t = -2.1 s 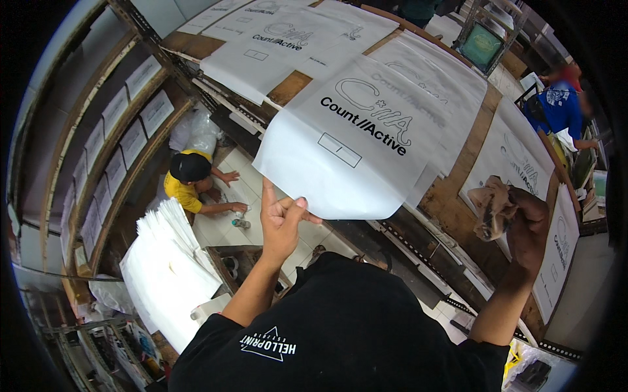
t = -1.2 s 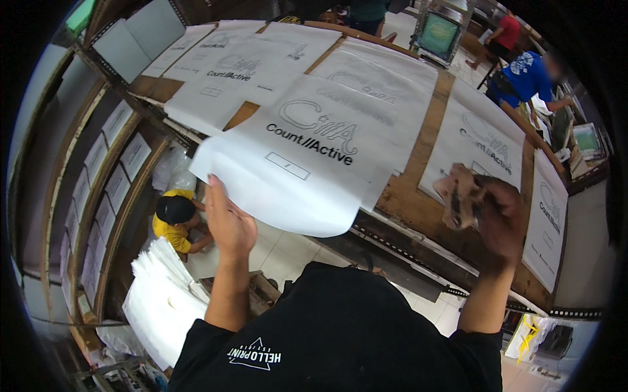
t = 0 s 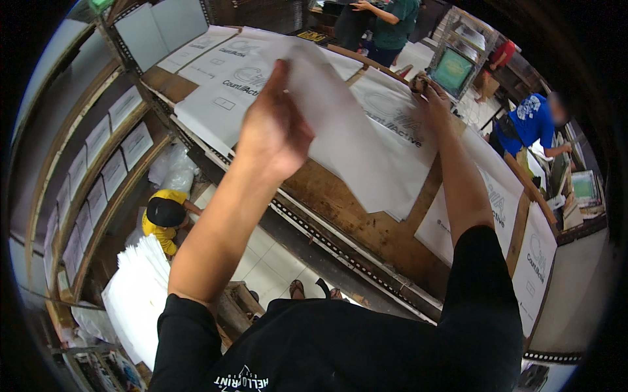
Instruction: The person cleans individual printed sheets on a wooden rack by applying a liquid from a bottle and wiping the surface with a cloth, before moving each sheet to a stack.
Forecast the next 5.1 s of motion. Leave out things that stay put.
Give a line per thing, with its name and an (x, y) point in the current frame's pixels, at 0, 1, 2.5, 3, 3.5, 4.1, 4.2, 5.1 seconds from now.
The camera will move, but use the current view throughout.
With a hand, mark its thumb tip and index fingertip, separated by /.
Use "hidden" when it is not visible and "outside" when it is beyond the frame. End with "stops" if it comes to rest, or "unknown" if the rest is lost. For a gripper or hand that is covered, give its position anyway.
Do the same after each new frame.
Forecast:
white printed Count//Active sheet: (348, 137) (336, 118) (303, 213) stops
ink-stained brown rag: (422, 85) (517, 126) (345, 160) (309, 174) (283, 257) (274, 332) (266, 346) outside
left hand: (277, 67)/(312, 64) (256, 85)/(280, 69) (308, 237)/(290, 188) (268, 237)/(256, 208) (286, 295)/(279, 287) (251, 387)/(249, 387) outside outside
right hand: (427, 84)/(423, 78) (521, 135)/(514, 115) (362, 162)/(349, 143) (320, 165)/(311, 158) (288, 253)/(281, 252) (274, 327)/(270, 330) (265, 341)/(261, 343) outside

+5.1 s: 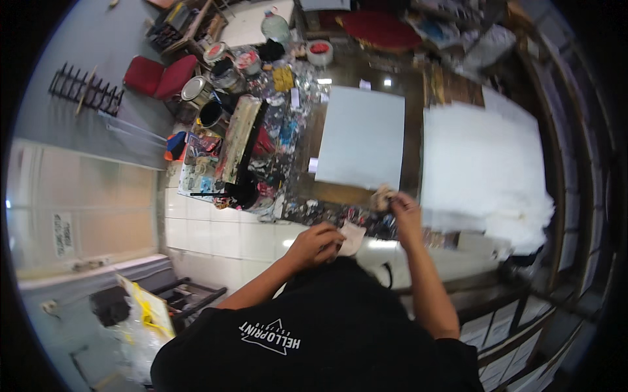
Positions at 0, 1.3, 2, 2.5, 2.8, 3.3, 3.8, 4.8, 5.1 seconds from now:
cream cloth: (350, 237) (450, 312) (466, 335) (457, 345) (460, 344) (459, 324) (439, 332) (493, 346) (480, 353)
translucent plastic bottle: (475, 245) (475, 245) (475, 245) (475, 245) (475, 245) (475, 245) (475, 245) (476, 328) (477, 338)
left hand: (334, 245)/(341, 238) (464, 312)/(468, 306) (490, 336)/(494, 329) (469, 354)/(472, 351) (474, 349)/(479, 345) (475, 322)/(471, 322) (469, 271)/(471, 248) (474, 335)/(499, 325) (471, 346)/(496, 342)
right hand: (392, 204)/(389, 197) (463, 324)/(465, 319) (470, 348)/(470, 342) (462, 357)/(468, 357) (465, 356)/(472, 352) (461, 338)/(473, 335) (446, 342)/(451, 337) (489, 363)/(505, 360) (476, 370)/(491, 366)

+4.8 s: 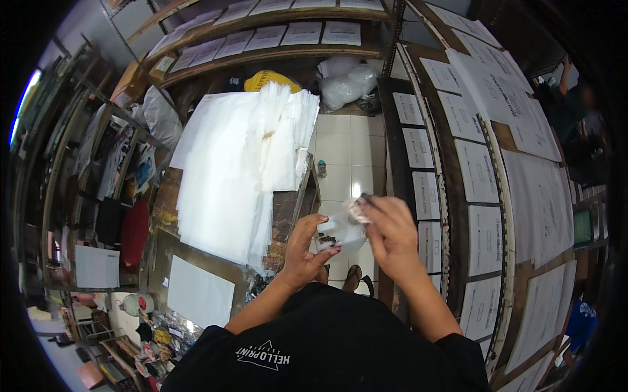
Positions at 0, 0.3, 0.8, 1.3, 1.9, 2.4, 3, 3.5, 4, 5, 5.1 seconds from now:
cream cloth: (358, 212) (370, 227) (405, 228) (406, 235) (397, 226) (375, 221) (370, 233) (382, 257) (454, 287) (511, 351) (513, 349)
translucent plastic bottle: (339, 233) (348, 234) (383, 230) (386, 226) (369, 221) (336, 228) (280, 205) (275, 202) (310, 209) hidden hidden
left hand: (335, 248)/(322, 218) (346, 253)/(344, 218) (385, 239)/(391, 204) (401, 232)/(406, 208) (384, 225)/(388, 198) (344, 233)/(348, 203) (289, 212)/(272, 204) (278, 205)/(253, 198) (352, 235)/(329, 185) (499, 154)/(495, 143) (499, 153)/(494, 143)
right hand: (372, 225)/(366, 204) (382, 240)/(378, 221) (410, 239)/(412, 226) (409, 237)/(405, 227) (400, 228)/(392, 218) (378, 223)/(371, 216) (374, 232)/(366, 230) (386, 257)/(378, 250) (462, 289)/(458, 275) (517, 359)/(516, 347) (519, 356)/(518, 343)

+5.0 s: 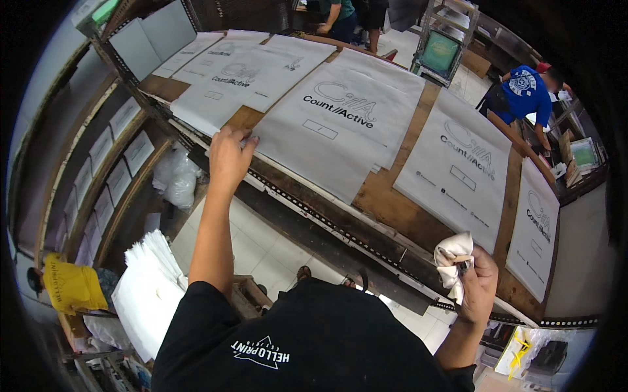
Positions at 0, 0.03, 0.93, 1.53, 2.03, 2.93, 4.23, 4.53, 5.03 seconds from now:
white printed Count//Active sheet: (332, 120) (332, 120) (339, 124) (326, 102) (233, 89) (239, 90) (229, 81) (171, 91) (93, 242)
thin pile of white printed sheets: (221, 88) (221, 88) (221, 88) (221, 88) (221, 88) (221, 88) (218, 109) (182, 108) (110, 251)
cream cloth: (452, 262) (451, 258) (431, 247) (460, 271) (436, 247) (393, 234) (383, 234) (361, 235) (327, 254)
left hand: (253, 138)/(245, 133) (253, 137)/(246, 134) (331, 71)/(333, 57) (301, 35)/(302, 32) (203, 51)/(205, 47) (236, 52)/(241, 46) (228, 57)/(229, 43) (154, 70)/(156, 57) (69, 229)/(58, 204)
right hand: (468, 263)/(456, 249) (465, 260)/(454, 245) (442, 249)/(434, 236) (467, 277)/(467, 261) (445, 249)/(444, 236) (400, 234)/(400, 227) (389, 236)/(390, 228) (366, 232)/(363, 221) (331, 251)/(327, 243)

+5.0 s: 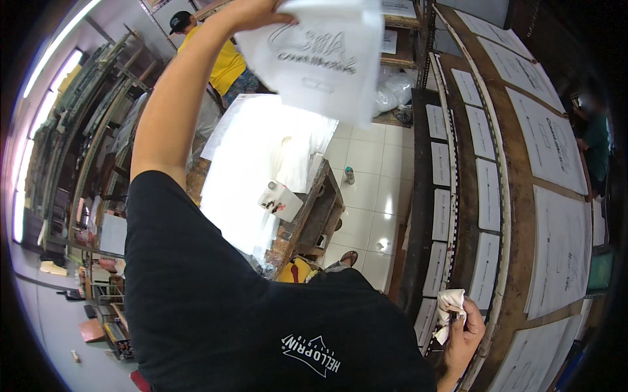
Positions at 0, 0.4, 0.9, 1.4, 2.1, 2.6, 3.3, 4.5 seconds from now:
white printed Count//Active sheet: (319, 61) (228, 113) (261, 122) (261, 124) (286, 116) stops
thin pile of white printed sheets: (314, 83) (219, 130) (258, 129) (252, 128) (274, 124) hidden hidden hidden
cream cloth: (450, 310) (433, 271) (415, 250) (410, 244) (419, 249) (438, 336) outside (481, 382)
left hand: (292, 22)/outside (217, 85)/(222, 75) (265, 96)/(267, 97) (301, 121)/(301, 122) (408, 165)/(409, 164) (493, 274)/(495, 262) (529, 263)/(533, 263) (498, 264)/(510, 252)
right hand: (457, 314)/(458, 302) (438, 275)/(442, 264) (419, 253)/(426, 246) (415, 238)/(418, 239) (421, 257)/(427, 249) (436, 346)/(447, 335) outside (480, 391)/(487, 380)

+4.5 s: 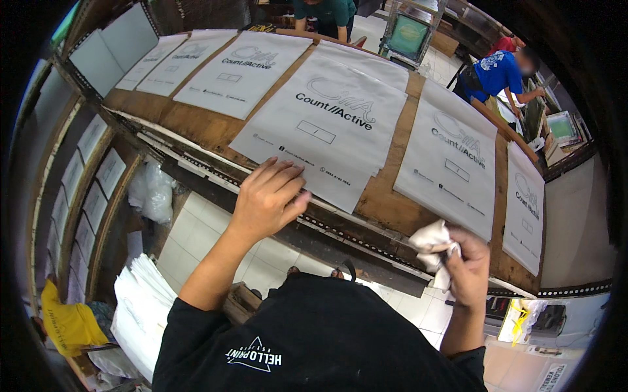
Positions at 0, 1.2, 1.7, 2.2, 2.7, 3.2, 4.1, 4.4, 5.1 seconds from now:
white printed sheet with footer text: (326, 122) (301, 132) stops
cream cloth: (434, 248) (255, 126) (252, 134) (276, 144) (331, 175) (261, 125) (318, 165) (346, 180) (268, 138)
left hand: (307, 198)/(300, 180) (278, 190)/(246, 150) (280, 185)/(247, 148) stops
right hand: (444, 253)/(436, 237) (260, 125)/(256, 121) (265, 133)/(260, 130) (285, 146)/(278, 144) (348, 182)/(331, 177) (274, 127)/(259, 120) (334, 170)/(317, 167) (361, 188)/(347, 184) (279, 138)/(267, 136)

